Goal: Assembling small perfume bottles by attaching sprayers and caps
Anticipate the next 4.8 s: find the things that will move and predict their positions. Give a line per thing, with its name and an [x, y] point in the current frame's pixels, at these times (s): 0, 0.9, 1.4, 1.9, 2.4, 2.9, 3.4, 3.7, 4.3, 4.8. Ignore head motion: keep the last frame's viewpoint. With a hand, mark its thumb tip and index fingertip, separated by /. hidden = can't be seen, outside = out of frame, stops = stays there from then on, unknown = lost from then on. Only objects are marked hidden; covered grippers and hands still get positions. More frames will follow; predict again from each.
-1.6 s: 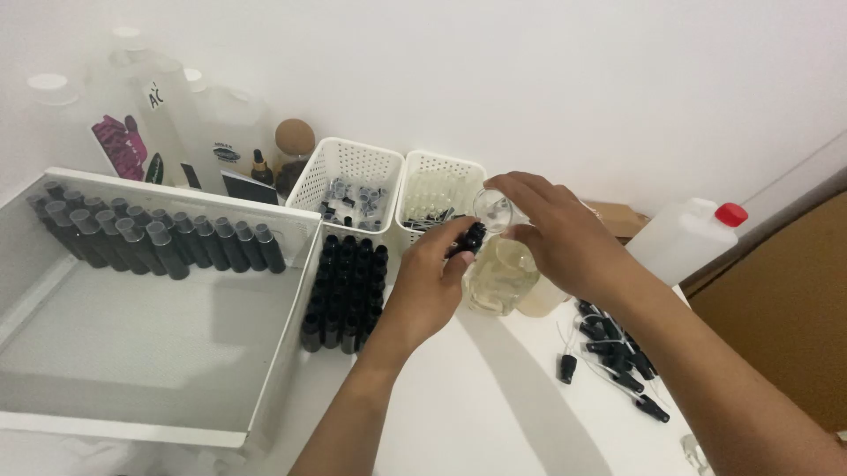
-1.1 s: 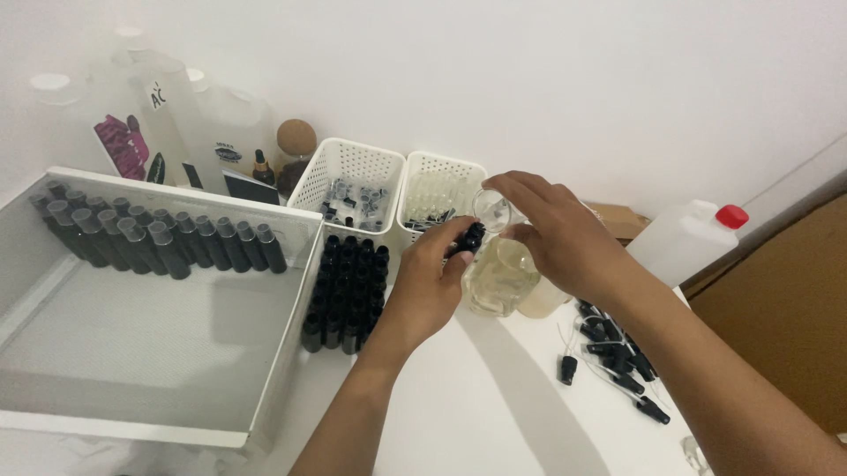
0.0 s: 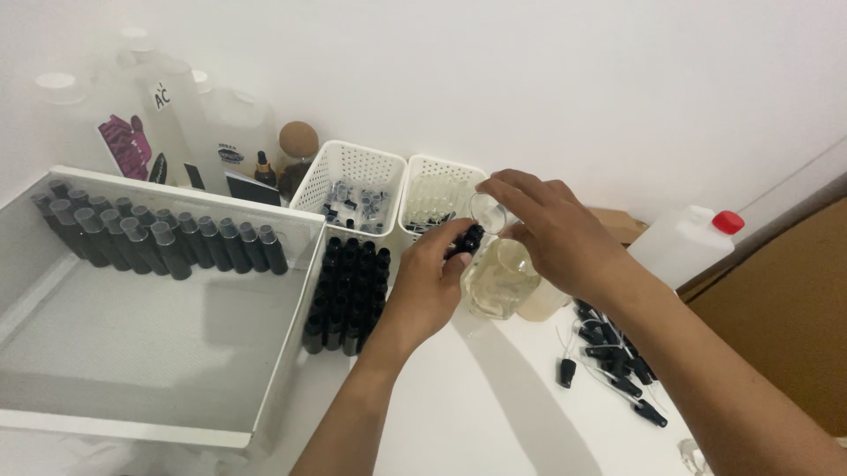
small glass beaker: [490, 213] [483, 210] [546, 234] [551, 416] [559, 431] stops
black sprayer with dip tube: hidden hidden hidden hidden hidden [600, 332] [616, 220] [569, 224] [495, 212] [478, 219]
right hand: [507, 228]/[483, 187] [520, 228]/[467, 197] [524, 267]/[569, 219] [564, 449]/[551, 408] [598, 410]/[571, 368] [601, 340]/[590, 319] [607, 234]/[625, 212] [561, 238]/[567, 213] [472, 222]/[490, 225] [458, 209]/[482, 248]

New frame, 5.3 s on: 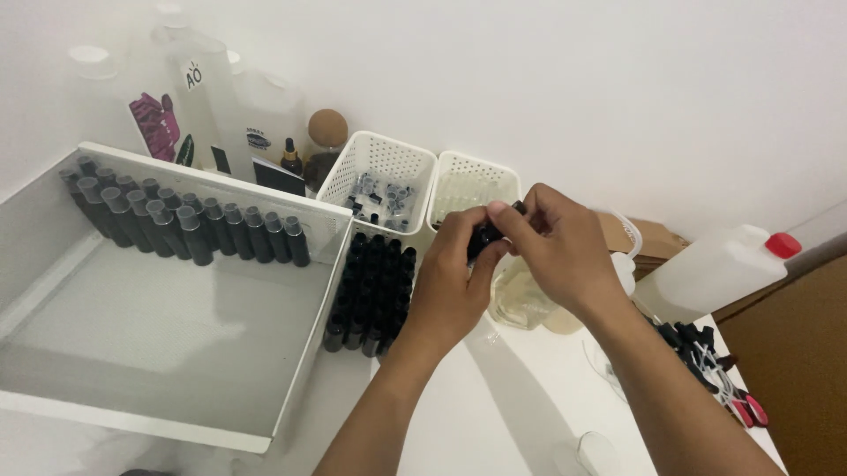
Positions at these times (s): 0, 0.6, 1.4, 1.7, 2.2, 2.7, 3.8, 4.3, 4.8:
small black perfume bottle: [483, 238] [475, 226] [441, 215] [440, 213] [458, 223] [492, 216] [535, 242] [522, 247] [469, 266]
black sprayer with dip tube: [512, 212] [497, 202] [465, 180] [469, 179] [490, 201] [519, 204] [542, 203] [527, 205] [454, 232]
small clear cap: hidden hidden hidden hidden hidden hidden hidden [413, 161] [475, 230]
left hand: [505, 240]/[496, 217] [474, 224]/[489, 237] [458, 227]/[468, 217] [456, 225]/[466, 208] [463, 242]/[481, 213] [493, 234]/[487, 210] [383, 203]/[380, 191] [404, 176]/[403, 169] [464, 243]/[465, 219]
right hand: [495, 212]/[519, 236] [474, 207]/[484, 206] [457, 191]/[438, 190] [440, 184]/[435, 167] [484, 213]/[459, 218] [512, 207]/[484, 196] [558, 207]/[506, 200] [544, 204]/[494, 205] [484, 212]/[434, 272]

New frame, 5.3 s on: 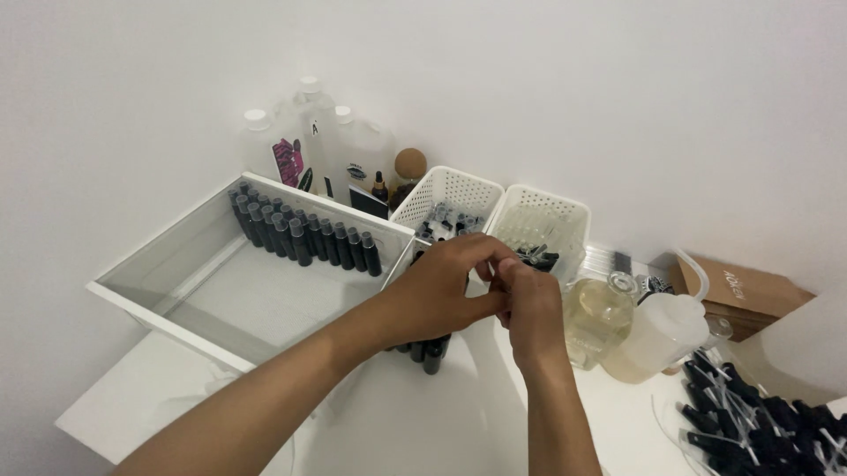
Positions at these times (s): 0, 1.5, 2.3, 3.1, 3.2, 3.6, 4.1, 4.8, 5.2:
small black perfume bottle: [503, 294] [315, 252] stops
glass bottle of yellowish liquid: [596, 321] [596, 321] [596, 321] [596, 321] [596, 321] [596, 321] [592, 320] [591, 338] [590, 339]
clear graduated cylinder: hidden hidden hidden [548, 287] [548, 287] [548, 287] [546, 308] [537, 304] [536, 301]
left hand: [511, 293]/[514, 276] [306, 244]/[314, 243] [305, 230]/[315, 220] [419, 291]/[424, 270] [456, 304]/[462, 285] [578, 287]/[561, 239] [535, 339]/[534, 314] [521, 353]/[521, 329] [520, 353]/[523, 330]
right hand: [506, 268]/[489, 291] [584, 238]/[512, 235] [590, 237]/[516, 236] [702, 263]/[619, 238] [715, 267]/[645, 247] [591, 315]/[654, 262] [582, 325]/[632, 276] [560, 343]/[637, 316] [564, 350]/[627, 313]

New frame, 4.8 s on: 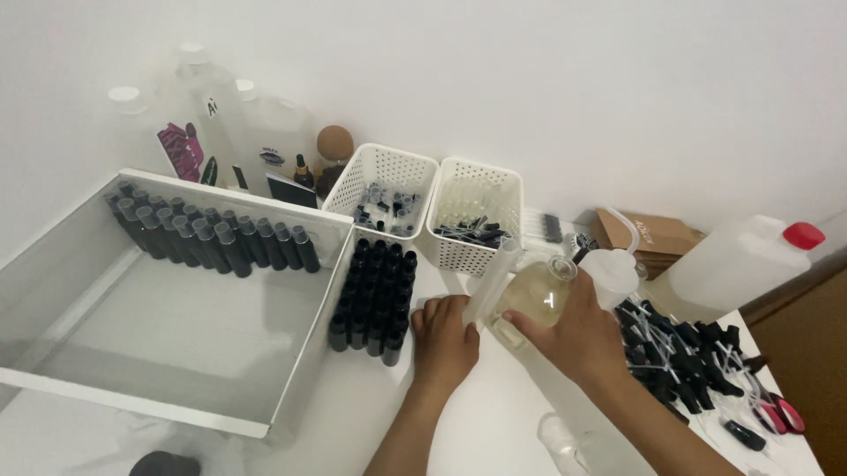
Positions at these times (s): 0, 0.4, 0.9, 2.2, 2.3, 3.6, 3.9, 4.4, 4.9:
glass bottle of yellowish liquid: [533, 301] [531, 300] [559, 296] [570, 308] [569, 308] [569, 310] [565, 312] stops
right hand: [509, 313]/[572, 275] [513, 318]/[563, 273] [543, 317]/[577, 256] [551, 319]/[548, 248] [548, 317]/[547, 247] [552, 314]/[548, 238] stops

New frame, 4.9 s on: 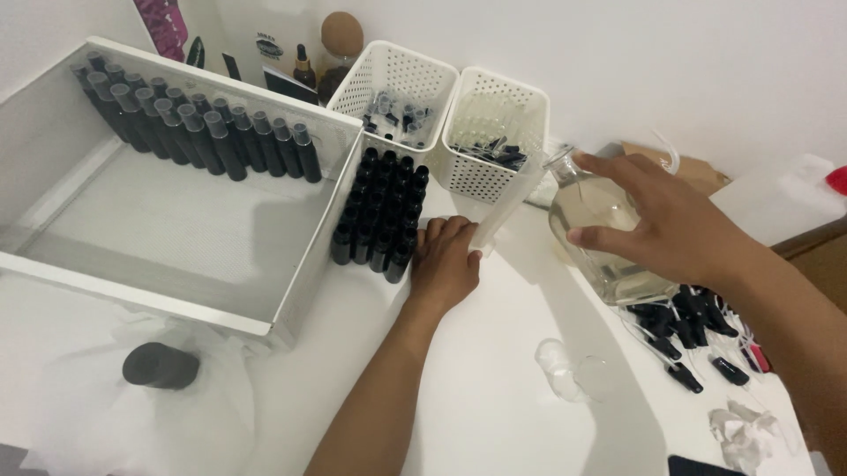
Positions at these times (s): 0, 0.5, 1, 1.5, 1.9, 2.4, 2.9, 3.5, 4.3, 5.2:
glass bottle of yellowish liquid: [602, 231] [603, 232] [603, 233] [605, 233] [606, 233] [605, 233] [606, 233] [607, 233] [608, 234] [549, 222]
right hand: [577, 239]/[580, 158] [577, 239]/[580, 157] [577, 238]/[579, 159] [578, 239]/[579, 161] [578, 238]/[579, 157] [578, 239]/[578, 158] [580, 238]/[578, 156] [582, 239]/[579, 158] [580, 238]/[579, 158] [543, 237]/[591, 188]

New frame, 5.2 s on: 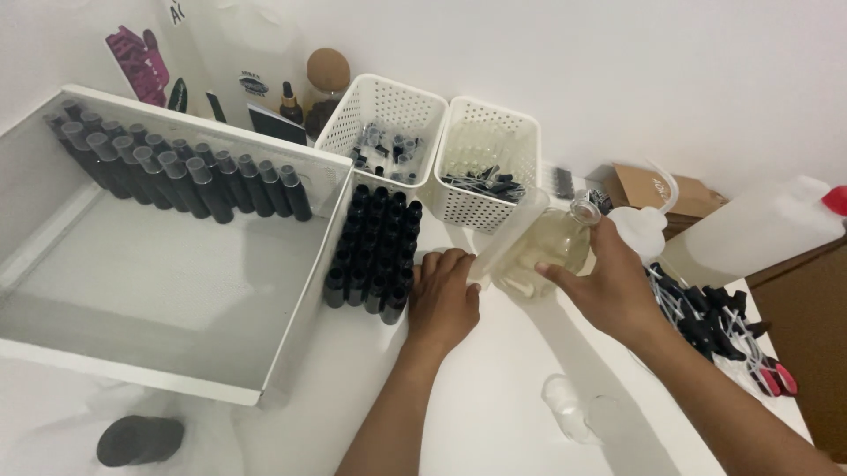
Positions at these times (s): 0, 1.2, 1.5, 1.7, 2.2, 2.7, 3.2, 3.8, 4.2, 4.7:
plastic squeeze bottle with curved spout: [630, 239] [662, 262] [683, 291] [670, 294] [672, 296] [687, 292] [697, 292] [689, 290] [681, 290] [639, 264]
right hand: [542, 272]/[587, 218] [631, 280]/[699, 245] [664, 319]/[717, 245] [661, 321]/[701, 249] [664, 314]/[702, 247] [679, 312]/[716, 245] [692, 310]/[734, 240] [684, 309]/[721, 238] [675, 311]/[713, 239] [627, 272]/[681, 251]

